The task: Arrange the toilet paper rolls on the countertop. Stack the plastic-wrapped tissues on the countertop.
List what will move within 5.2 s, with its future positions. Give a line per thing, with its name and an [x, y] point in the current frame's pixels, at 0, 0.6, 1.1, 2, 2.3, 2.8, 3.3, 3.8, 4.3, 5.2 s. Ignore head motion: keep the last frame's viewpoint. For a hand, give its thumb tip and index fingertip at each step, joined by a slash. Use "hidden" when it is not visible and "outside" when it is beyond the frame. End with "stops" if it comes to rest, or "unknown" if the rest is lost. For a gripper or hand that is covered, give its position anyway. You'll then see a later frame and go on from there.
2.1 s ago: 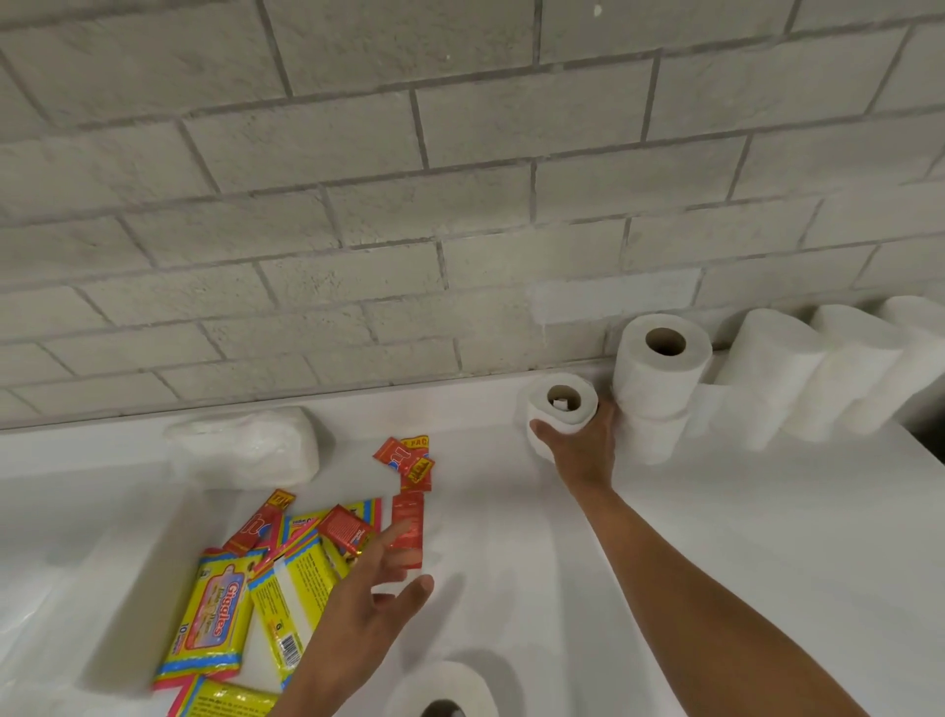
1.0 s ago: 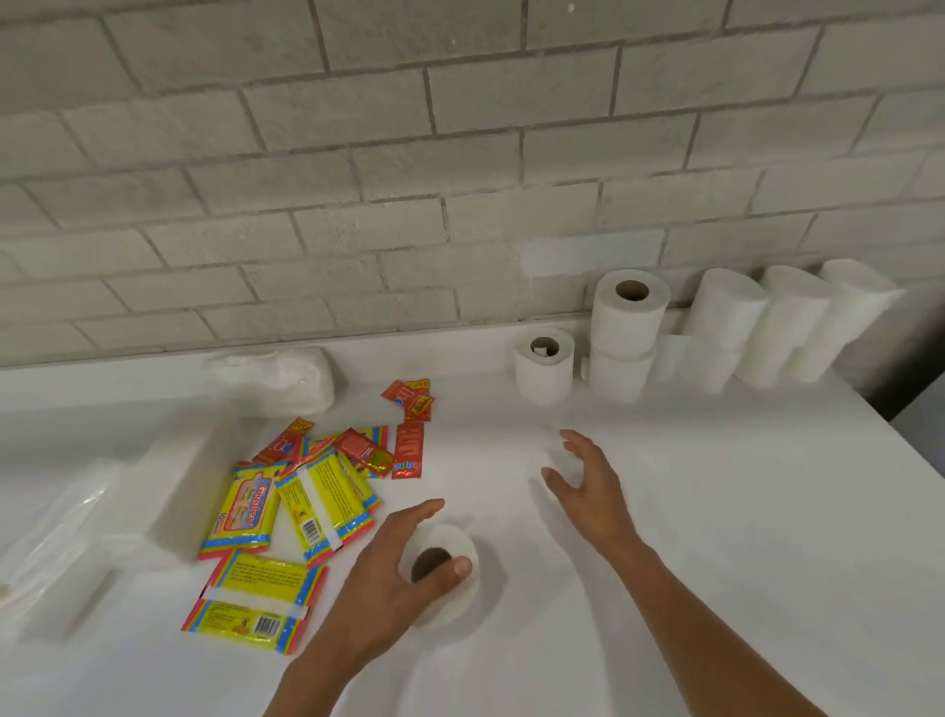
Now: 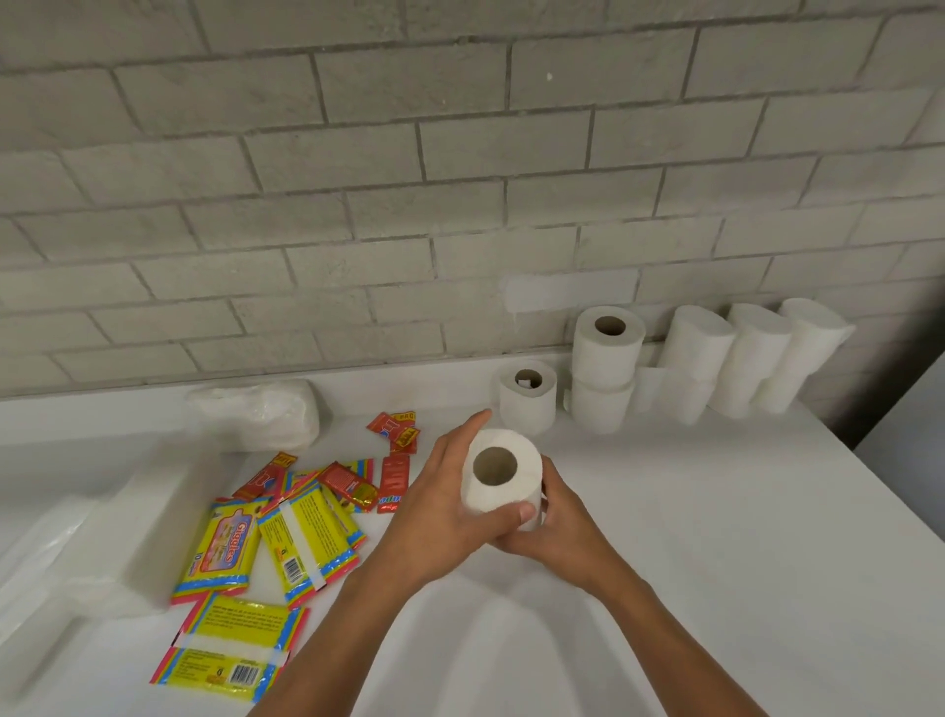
white toilet paper roll: [501, 476] [532, 351] stops
long plastic-wrapped tissue pack: [145, 525] [145, 525] [145, 525] [145, 525] [145, 525] [145, 525] [145, 525] [145, 525] [146, 538] [219, 472]
yellow wet wipes packet: [307, 541] [307, 541] [307, 541] [307, 541] [307, 541] [271, 549] [240, 581] [246, 615] stops
yellow wet wipes packet: [317, 482] [317, 482] [317, 482] [317, 482] [317, 482] [290, 492] [260, 525] [307, 522] stops
red sachet: [393, 483] [393, 483] [393, 483] [393, 483] [387, 491] [378, 504] [346, 539] [356, 556] stops
red sachet: [393, 429] [393, 429] [393, 429] [382, 420] [385, 423] [334, 452] [297, 478] stops
red sachet: [405, 421] [405, 421] [405, 421] [404, 418] [404, 419] [356, 443] [322, 467] stops
left hand: [528, 506]/[484, 409] [445, 498]/[422, 442] [434, 511]/[415, 460] [416, 454]/[410, 432] [426, 458]/[415, 435] [390, 478]/[367, 460] [350, 501]/[333, 473] [240, 463]/[245, 445] [162, 501]/[132, 454] [183, 429]/[182, 389]
right hand: [487, 534]/[506, 454] [505, 369]/[553, 333] [504, 372]/[551, 339] [508, 429]/[547, 402] [493, 455]/[520, 427] [482, 467]/[500, 443] [429, 480]/[446, 453] [309, 451]/[332, 434] [228, 465]/[252, 453] [243, 458]/[245, 464]

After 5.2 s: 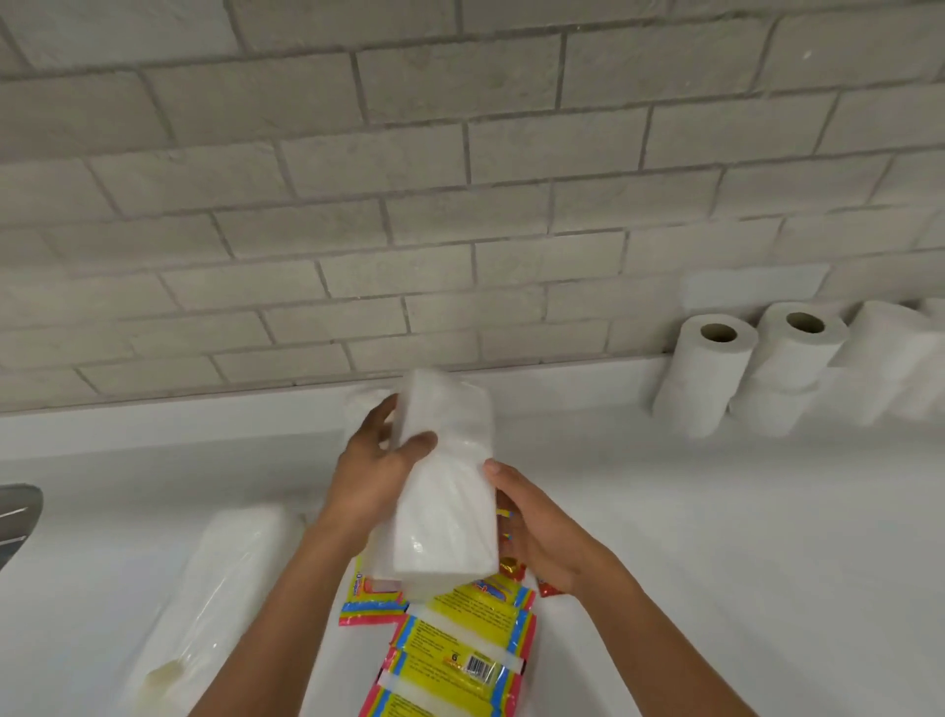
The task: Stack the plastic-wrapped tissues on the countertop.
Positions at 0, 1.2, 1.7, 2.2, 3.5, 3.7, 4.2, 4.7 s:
long plastic-wrapped tissue pack: [440, 480] [613, 434] [617, 444] [648, 453] stops
plastic-wrapped tissue pack with tape: [214, 606] [214, 606] [214, 606] [238, 610] [506, 467] [561, 460] [612, 410] [610, 415]
small plastic-wrapped tissue pack: [365, 409] [365, 409] [365, 409] [365, 409] [365, 409] [365, 409] [365, 409] [417, 416]
left hand: [434, 436]/[404, 393] [391, 465]/[380, 447] [287, 515]/[266, 479] [254, 563]/[176, 561] [508, 418]/[468, 389] [550, 404]/[516, 381] [490, 422]/[472, 407] [420, 411]/[407, 378]
right hand: [485, 466]/[467, 472] [614, 435]/[618, 426] [602, 451]/[622, 416] [522, 503]/[522, 476] [553, 444]/[528, 449] [580, 444]/[576, 437] [625, 395]/[624, 397] [631, 403]/[629, 417]

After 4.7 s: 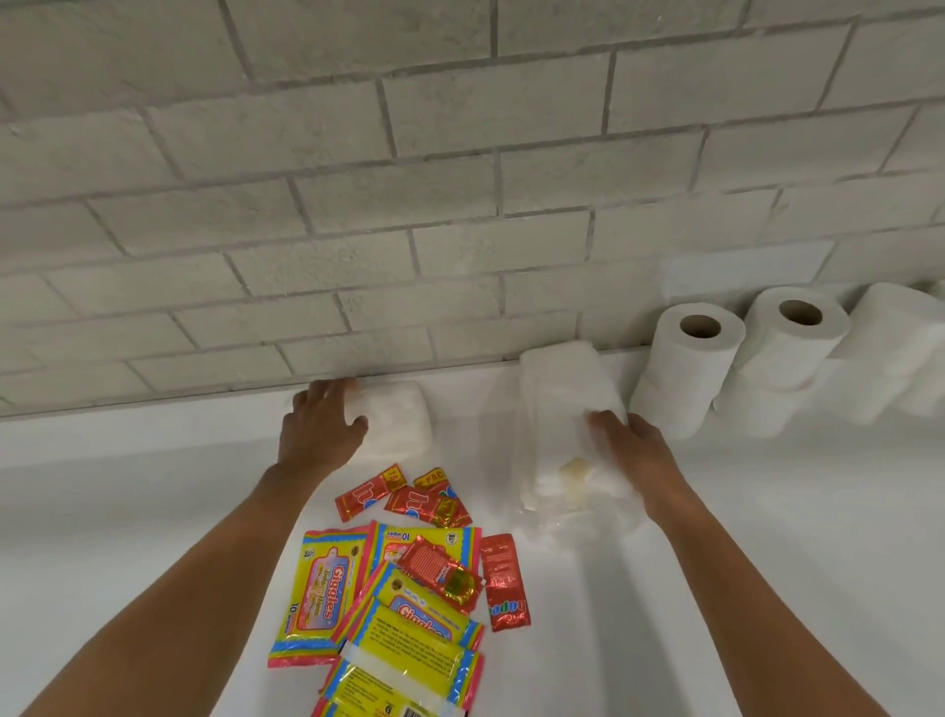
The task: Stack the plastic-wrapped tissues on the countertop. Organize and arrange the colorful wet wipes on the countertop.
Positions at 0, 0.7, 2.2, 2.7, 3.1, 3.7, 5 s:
plastic-wrapped tissue pack with tape: [571, 426] [585, 493] stops
small plastic-wrapped tissue pack: [369, 421] [368, 427] [614, 392] [595, 400] [585, 408] stops
yellow wet wipes packet: [409, 658] [409, 658] [409, 658] [409, 658] [409, 658] [409, 658] outside
yellow wet wipes packet: [322, 594] [322, 594] [322, 594] [322, 594] [322, 594] [322, 594] [285, 701]
red sachet: [371, 492] [371, 492] [371, 492] [371, 492] [371, 492] [375, 486] [259, 559]
left hand: [363, 421]/[351, 384] [363, 440]/[348, 407] [502, 463]/[512, 402] [421, 513]/[412, 456] [382, 556]/[382, 528] [392, 525]/[397, 499] [326, 602]/[339, 552]
right hand: [595, 412]/[596, 425] [611, 419]/[628, 406] [627, 383]/[609, 377] [604, 397]/[608, 401] [610, 385]/[634, 371] [464, 511]/[449, 493] [362, 705]/[373, 631]

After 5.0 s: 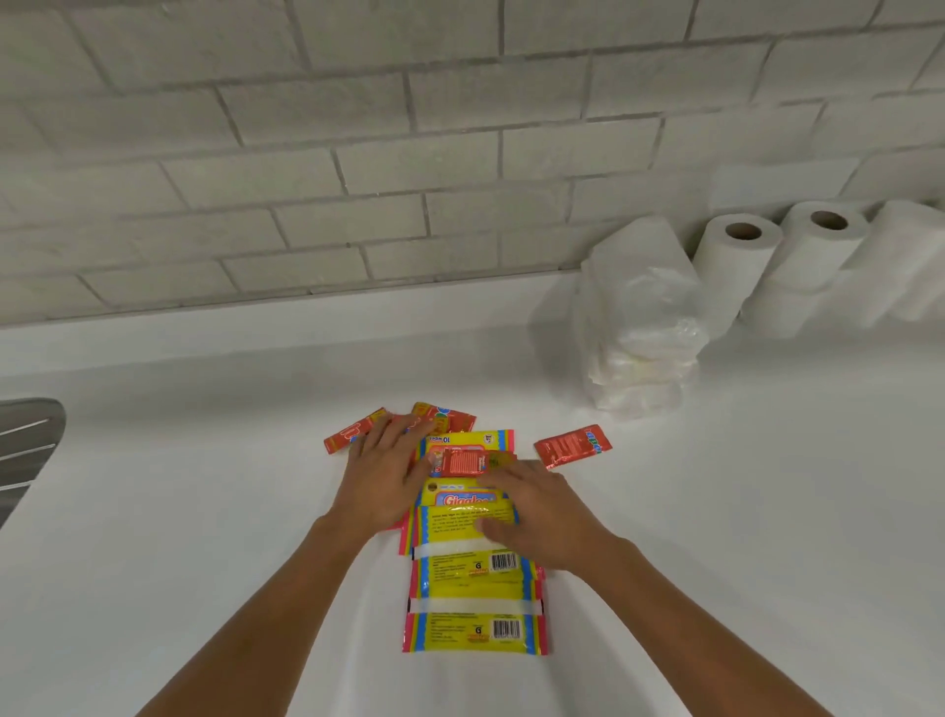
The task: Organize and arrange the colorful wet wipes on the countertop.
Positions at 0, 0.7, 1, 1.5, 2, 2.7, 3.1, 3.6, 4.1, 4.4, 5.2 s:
yellow wet wipes packet: [465, 544] [481, 536] [479, 467] [499, 414] [510, 381] [512, 341] [493, 334] [482, 328] [481, 341] stops
yellow wet wipes packet: [465, 497] [465, 497] [465, 497] [465, 497] [465, 497] [465, 497] [465, 497] [465, 497] [469, 523] [465, 518] [472, 433]
yellow wet wipes packet: [406, 525] [380, 477] stops
left hand: [433, 452]/[430, 423] [429, 484]/[436, 478] [425, 432]/[439, 446] [461, 402]/[459, 379] [472, 358]/[465, 331] [429, 407]/[430, 389] [421, 410]/[422, 395] [418, 408]/[419, 398] [456, 486]/[456, 455] [470, 516]/[456, 458] [470, 441]/[477, 423]
right hand: [478, 518]/[475, 472] [486, 524]/[487, 497] [489, 466]/[487, 455] [491, 458]/[502, 408] [519, 390]/[514, 375] [533, 365]/[517, 358] [510, 363]/[499, 353] [499, 355]/[506, 363] [506, 384]/[507, 376] [524, 432]/[525, 420] [472, 460]/[467, 445]

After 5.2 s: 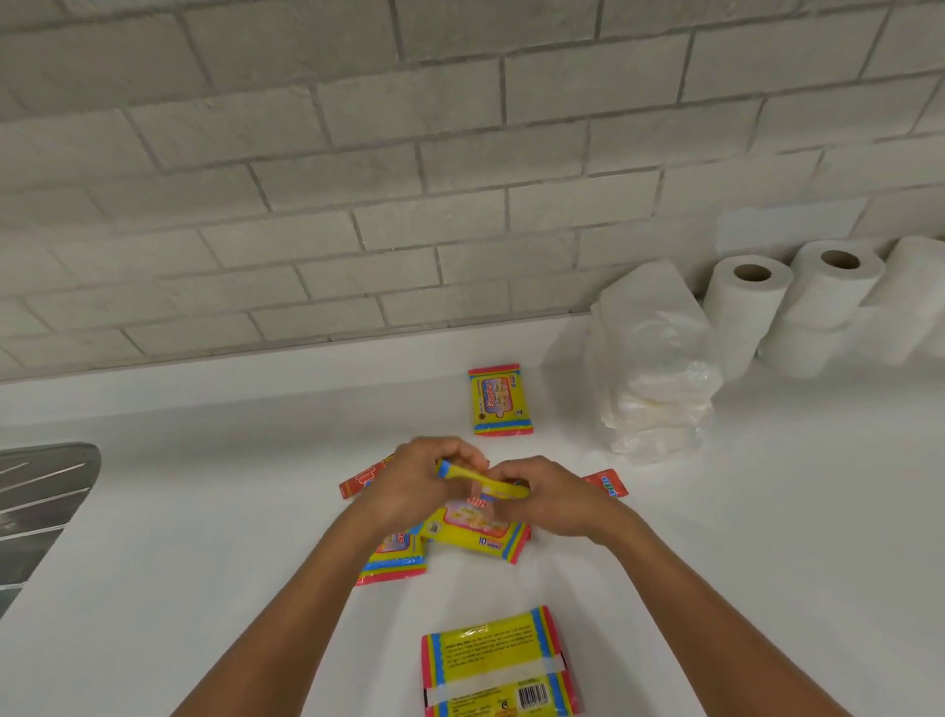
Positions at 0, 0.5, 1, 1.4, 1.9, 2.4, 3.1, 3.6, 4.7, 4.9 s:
yellow wet wipes packet: [483, 479] [505, 422] [501, 389] [502, 391] [500, 394] stops
yellow wet wipes packet: [498, 670] [498, 670] [498, 670] [498, 670] [498, 670] [498, 670] [497, 690] [490, 524] [499, 389] [504, 385]
yellow wet wipes packet: [393, 547] [393, 547] [393, 547] [393, 547] [393, 547] [393, 547] [393, 547] [393, 547] [392, 520] [391, 520]
left hand: [480, 487]/[486, 469] [453, 402]/[441, 369] [423, 447]/[420, 423] [421, 452]/[419, 431] [425, 464]/[425, 441] [491, 561]/[493, 527] [525, 697]/[506, 622] [479, 535]/[483, 518] [401, 485]/[409, 463] [401, 485]/[410, 462]
right hand: [481, 507]/[477, 492] [515, 429]/[513, 419] [508, 400]/[508, 394] [508, 395]/[517, 390] [506, 396]/[518, 396] [510, 420]/[515, 411] [540, 502]/[542, 486] [515, 473]/[506, 515] [506, 401]/[501, 381] [512, 395]/[512, 375]

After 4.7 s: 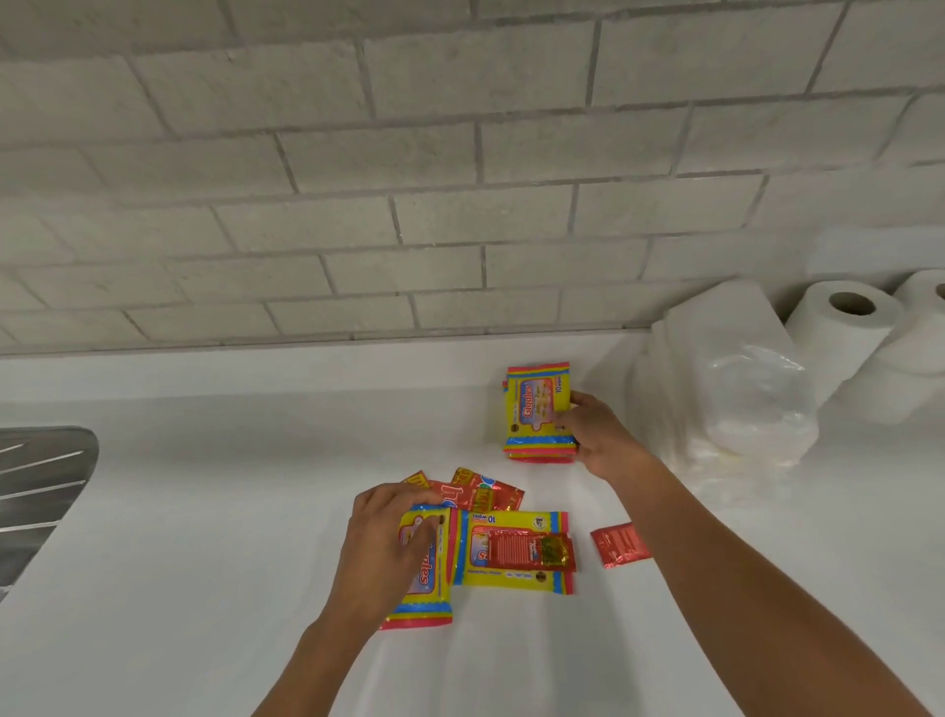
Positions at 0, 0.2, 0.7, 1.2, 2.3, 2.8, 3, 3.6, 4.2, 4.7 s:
yellow wet wipes packet: [419, 565] [418, 563] [422, 560] [420, 559] [429, 509] [463, 419] [468, 409] [460, 420] stops
yellow wet wipes packet: [512, 550] [512, 550] [512, 550] [512, 550] [512, 550] [512, 550] [512, 550] [512, 550] [511, 553] [509, 592]
red sachet: [530, 548] [530, 548] [530, 548] [530, 548] [530, 548] [530, 548] [530, 548] [530, 548] [530, 548] [527, 596]
left hand: [429, 519]/[440, 498] [428, 519]/[440, 495] [426, 523]/[422, 503] [450, 563]/[398, 510] [423, 491]/[397, 459] [401, 471]/[382, 442] [391, 484]/[376, 458] [402, 490]/[393, 473] [422, 508]/[415, 492] [433, 549]/[435, 525]
right hand: [548, 426]/[544, 402] [554, 418]/[554, 394] [549, 411]/[562, 403] [538, 446]/[537, 428] [445, 519]/[436, 520] [480, 439]/[469, 432] [484, 426]/[473, 420] [485, 416]/[487, 388] [528, 535]/[513, 494] [527, 594]/[530, 565]

